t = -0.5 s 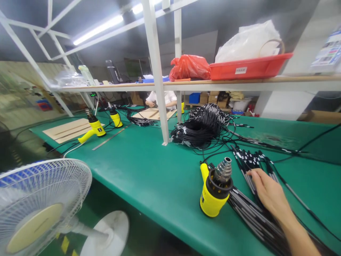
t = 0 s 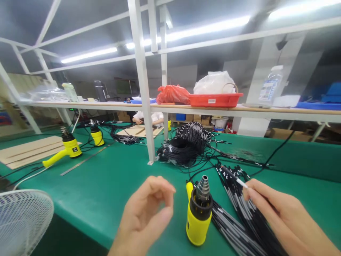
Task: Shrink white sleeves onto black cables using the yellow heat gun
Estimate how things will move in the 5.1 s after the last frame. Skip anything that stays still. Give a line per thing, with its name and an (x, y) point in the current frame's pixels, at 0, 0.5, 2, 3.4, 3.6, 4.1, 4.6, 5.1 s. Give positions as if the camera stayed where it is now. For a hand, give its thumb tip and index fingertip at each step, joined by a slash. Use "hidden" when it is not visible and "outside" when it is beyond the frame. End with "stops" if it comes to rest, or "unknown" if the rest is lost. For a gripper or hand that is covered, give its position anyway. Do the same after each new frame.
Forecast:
black cable with white sleeve: hidden (215, 199) (206, 174) (205, 175) (204, 175) (205, 176) (229, 158) hidden
left hand: (174, 199)/(171, 194) (200, 180)/(193, 206) (196, 172)/(194, 178) (195, 167)/(192, 177) (193, 163)/(187, 182) (193, 164)/(184, 183) (183, 164)/(178, 161) (181, 174)/(172, 181)

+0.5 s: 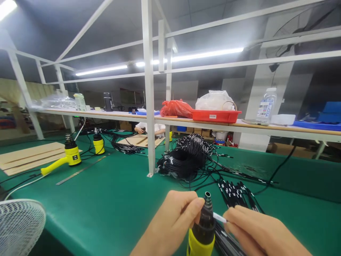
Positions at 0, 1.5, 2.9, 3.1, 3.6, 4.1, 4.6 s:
black cable with white sleeve: (219, 218) (209, 190) (208, 191) (207, 191) (208, 192) (232, 174) hidden
left hand: (204, 196)/(196, 225) (199, 187)/(197, 194) (198, 182)/(195, 192) (196, 178)/(190, 198) (196, 178)/(187, 199) (186, 178)/(181, 175) (184, 189)/(174, 196)
right hand: (222, 220)/(229, 240) (219, 191)/(222, 204) (218, 194)/(222, 206) (218, 193)/(224, 209) (219, 192)/(224, 211) (237, 179)/(235, 183) (211, 212)/(213, 211)

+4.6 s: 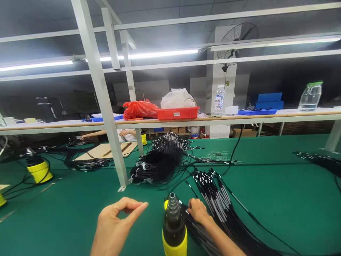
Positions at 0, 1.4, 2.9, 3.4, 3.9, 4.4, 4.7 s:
black cable with white sleeve: (186, 210) (173, 203) (173, 195) (174, 196) (172, 196) stops
left hand: (148, 201)/(140, 212) (159, 193)/(154, 222) (162, 194)/(162, 207) (160, 191)/(161, 212) (159, 189)/(157, 209) (161, 194)/(161, 200) (159, 187)/(155, 210)
right hand: (188, 208)/(190, 206) (181, 198)/(189, 212) (182, 196)/(184, 204) stops

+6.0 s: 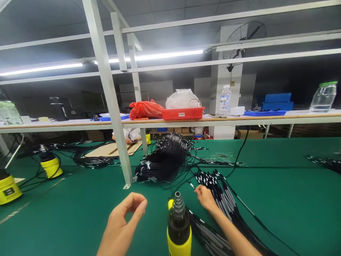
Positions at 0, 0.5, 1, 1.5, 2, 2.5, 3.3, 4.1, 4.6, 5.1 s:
black cable with white sleeve: (193, 187) (186, 188) (180, 199) (178, 194) stops
left hand: (147, 201)/(143, 211) (147, 190)/(150, 196) (165, 192)/(162, 221) (167, 191)/(164, 210) (168, 191)/(166, 203) (169, 194)/(167, 200) (166, 187)/(164, 208) (168, 192)/(167, 201) (166, 194)/(166, 197) (167, 191)/(167, 199)
right hand: (192, 190)/(195, 193) (196, 188)/(206, 203) (185, 196)/(199, 208) (183, 192)/(196, 201) (183, 191)/(195, 198) (185, 191)/(195, 199) (184, 191)/(192, 204) (185, 192)/(191, 202) (186, 193)/(192, 204) (187, 190)/(196, 201)

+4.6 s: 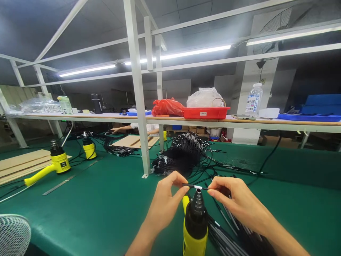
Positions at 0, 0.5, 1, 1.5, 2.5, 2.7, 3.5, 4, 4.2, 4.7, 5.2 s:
black cable with white sleeve: (198, 187) (199, 186) (199, 187) (225, 177) hidden hidden hidden hidden hidden hidden hidden
black cable with white sleeve: hidden hidden hidden hidden (226, 175) (210, 200) (204, 197) (200, 189) stops
left hand: (187, 185)/(188, 189) (189, 183)/(188, 191) (187, 179)/(185, 193) (173, 185)/(168, 192) (173, 186)/(171, 195) (183, 187)/(186, 191) (191, 188)/(184, 211) (189, 182)/(184, 200) (190, 183)/(186, 199) (190, 186)/(187, 194) (188, 182)/(185, 200)
right hand: (208, 189)/(213, 200) (208, 186)/(217, 198) (207, 187)/(216, 203) (221, 186)/(224, 183) (226, 175)/(231, 187) (214, 198)/(226, 215) (210, 194)/(222, 208) (206, 188)/(216, 198) (205, 187)/(215, 196) (206, 188)/(210, 198) (207, 189)/(211, 200)

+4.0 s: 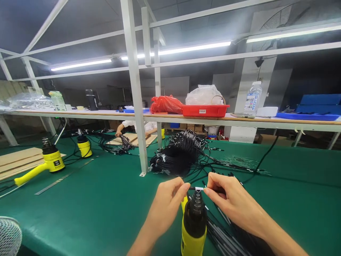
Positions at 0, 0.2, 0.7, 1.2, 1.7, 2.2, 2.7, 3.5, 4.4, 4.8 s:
black cable with white sleeve: (199, 188) (199, 188) (198, 187) (198, 189) (198, 187) (198, 189) (199, 187) (222, 166) hidden hidden
black cable with white sleeve: hidden hidden hidden hidden hidden hidden hidden hidden (224, 186) (217, 183)
left hand: (189, 182)/(183, 200) (189, 182)/(185, 199) (189, 185)/(186, 193) (187, 181)/(184, 199) (189, 185)/(188, 190) (188, 181)/(185, 196) (188, 181)/(187, 189) (174, 179)/(172, 178) (169, 185)/(167, 191) (180, 181)/(181, 183)
right hand: (206, 187)/(216, 197) (205, 186)/(214, 196) (206, 187)/(210, 198) (207, 189)/(210, 200) (207, 189)/(206, 196) (207, 187)/(213, 203) (207, 188)/(211, 198) (225, 175)/(224, 170) (220, 182)/(224, 190) (222, 181)/(231, 195)

